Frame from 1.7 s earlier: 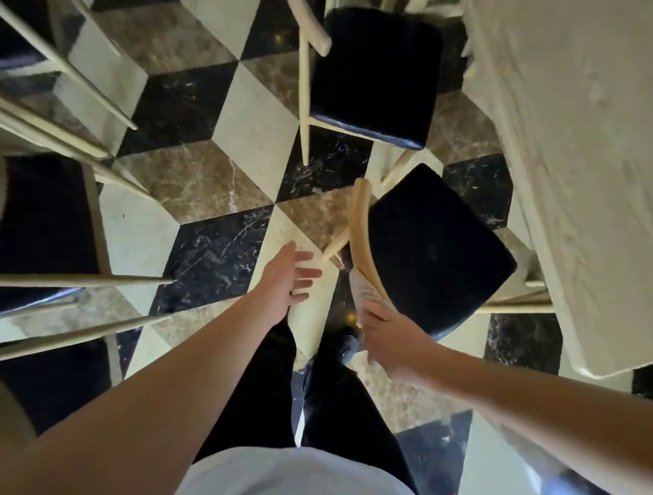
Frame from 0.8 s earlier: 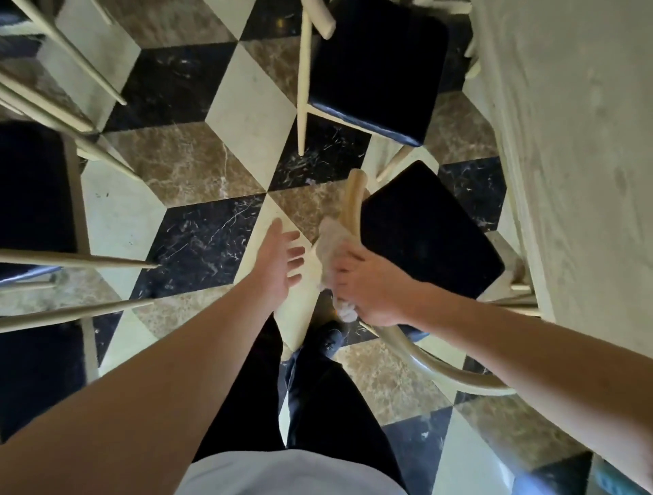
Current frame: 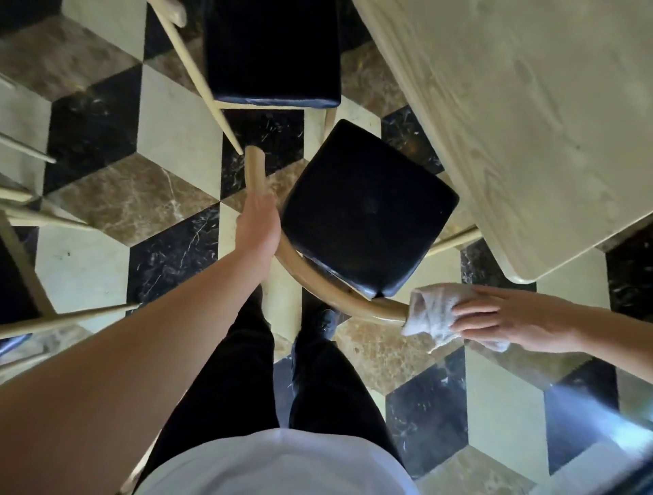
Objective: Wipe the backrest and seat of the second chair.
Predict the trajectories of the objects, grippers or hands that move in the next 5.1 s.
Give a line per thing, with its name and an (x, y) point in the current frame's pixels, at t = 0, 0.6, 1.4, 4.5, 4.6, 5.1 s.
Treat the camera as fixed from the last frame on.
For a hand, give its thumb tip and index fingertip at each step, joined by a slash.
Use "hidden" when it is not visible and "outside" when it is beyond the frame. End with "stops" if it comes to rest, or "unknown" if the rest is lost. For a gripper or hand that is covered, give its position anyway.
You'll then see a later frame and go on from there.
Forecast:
small pale cleaning cloth: (441, 312) (387, 236) (284, 210) hidden (391, 300) (378, 298)
wooden chair with black seat: (367, 212) (364, 203) (377, 202) (371, 201) stops
left hand: (263, 194)/(263, 189) (265, 175)/(264, 162) (282, 161)/(291, 146) (279, 171)/(278, 163) stops
right hand: (508, 324)/(457, 325) (403, 237)/(381, 223) (274, 223)/(266, 196) unknown

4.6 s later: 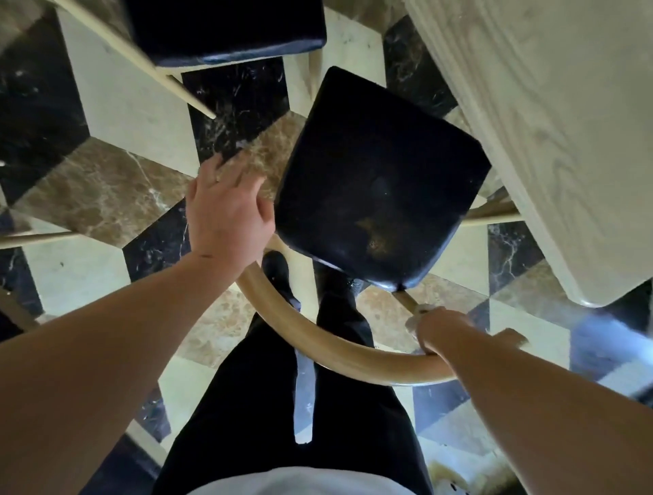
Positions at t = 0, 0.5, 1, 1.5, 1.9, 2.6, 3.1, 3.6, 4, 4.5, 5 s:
small pale cleaning cloth: (420, 318) (403, 301) (397, 296) (398, 200) (435, 113) (330, 115) (306, 251) (417, 262) (454, 224) (413, 107) (307, 203)
left hand: (257, 200)/(254, 184) (260, 195)/(257, 177) (255, 202)/(255, 190) (286, 205)/(282, 191) (317, 150)/(336, 142) (302, 105)/(311, 92) (313, 136)/(340, 118) (310, 201)/(330, 132) (317, 204)/(335, 133) (319, 145)/(337, 115) (334, 134)/(347, 107)
right hand: (433, 339)/(430, 314) (412, 316)/(407, 291) (407, 301)/(401, 299) (410, 202)/(402, 200) (441, 102)/(427, 106) (321, 146)/(325, 112) (330, 276)/(308, 253) (433, 275)/(410, 255) (440, 233)/(457, 220) (399, 115)/(423, 92) (309, 235)/(302, 198)

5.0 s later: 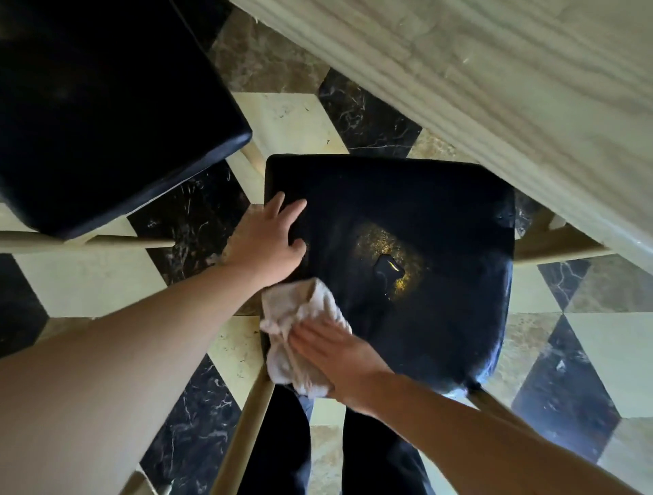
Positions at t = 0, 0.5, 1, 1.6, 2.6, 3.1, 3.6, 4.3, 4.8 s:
small pale cleaning cloth: (300, 333) (459, 307) (354, 233) (435, 220) (355, 167) (274, 303) (392, 386) (473, 201) (350, 314)
left hand: (299, 238)/(303, 198) (318, 292)/(313, 207) (299, 258)/(294, 212) (307, 319)/(295, 224) (265, 226)/(274, 195) (265, 247)/(284, 196) (294, 276)/(302, 228) (294, 266)/(306, 225) (284, 272)/(294, 230)
right hand: (320, 375)/(291, 330) (495, 320)/(452, 302) (349, 286)/(352, 235) (421, 253)/(440, 214) (351, 191)/(359, 150) (295, 329)/(252, 299) (421, 392)/(391, 397) (468, 221)/(474, 188) (390, 332)/(348, 317)

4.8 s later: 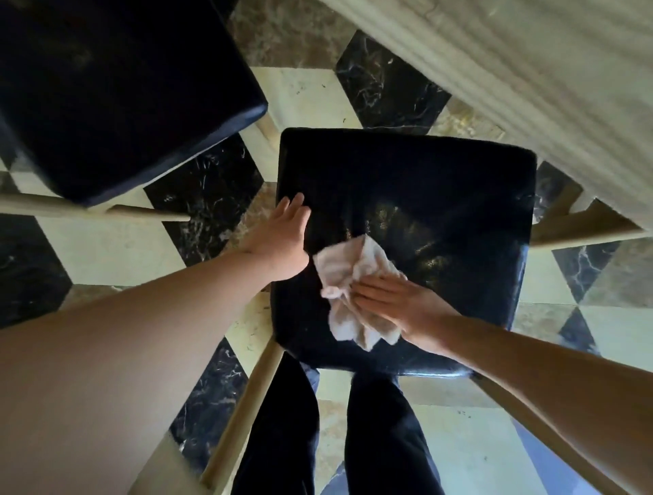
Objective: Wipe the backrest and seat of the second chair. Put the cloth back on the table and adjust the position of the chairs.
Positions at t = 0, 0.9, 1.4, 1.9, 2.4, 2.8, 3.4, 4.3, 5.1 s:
small pale cleaning cloth: (357, 290) (347, 305) (370, 213) (474, 243) (647, 293) hidden hidden outside outside
left hand: (293, 245)/(305, 204) (299, 267)/(333, 215) (300, 197)/(299, 142) unknown
right hand: (397, 309)/(355, 293) (377, 326)/(345, 297) (407, 258)/(368, 192) unknown

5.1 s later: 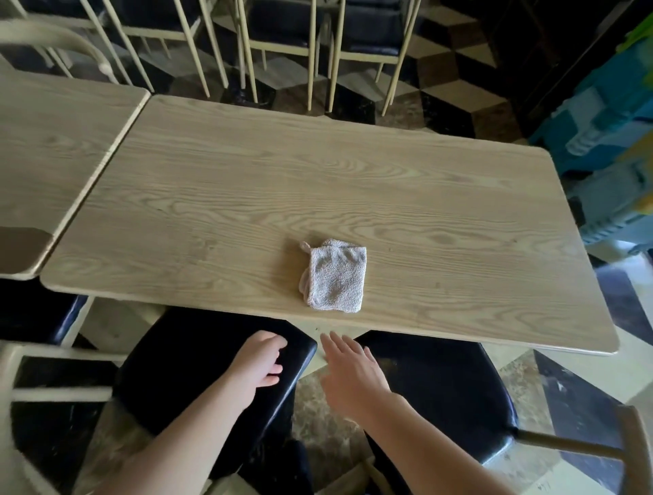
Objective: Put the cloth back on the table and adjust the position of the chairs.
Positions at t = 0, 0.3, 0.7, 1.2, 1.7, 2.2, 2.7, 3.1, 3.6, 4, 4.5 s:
wooden chair with black seat: (209, 383) (209, 383) (209, 383) (209, 383) (202, 378) (209, 374) (214, 377) (214, 368) (224, 342) (228, 345) (247, 339)
left hand: (282, 341)/(282, 340) (286, 397)/(285, 350) outside/(219, 459) outside outside outside (45, 380)/(28, 383) (48, 375)/(42, 377) (87, 351)/(88, 349) (108, 347)/(106, 345) (156, 374)/(134, 395)
right hand: (330, 374)/(325, 328) (339, 408)/(345, 377) outside/(314, 469) outside outside outside outside outside (270, 388)/(280, 390) (283, 376)/(295, 378) (322, 403)/(319, 406)

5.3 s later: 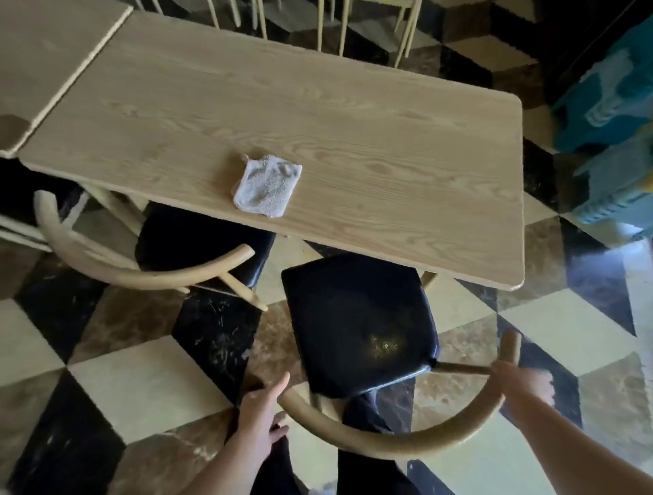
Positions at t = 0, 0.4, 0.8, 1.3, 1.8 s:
wooden chair with black seat: (362, 325) (357, 325) (356, 323) (348, 311) (348, 309)
left hand: (294, 377)/(286, 393) (324, 408)/(319, 416) (311, 387)/(307, 391) (284, 322)/(280, 322) (281, 289)/(282, 282)
right hand: (489, 369)/(511, 380) (477, 355)/(485, 359) (473, 351)/(479, 352) (442, 345)/(445, 349) (433, 327)/(436, 332)

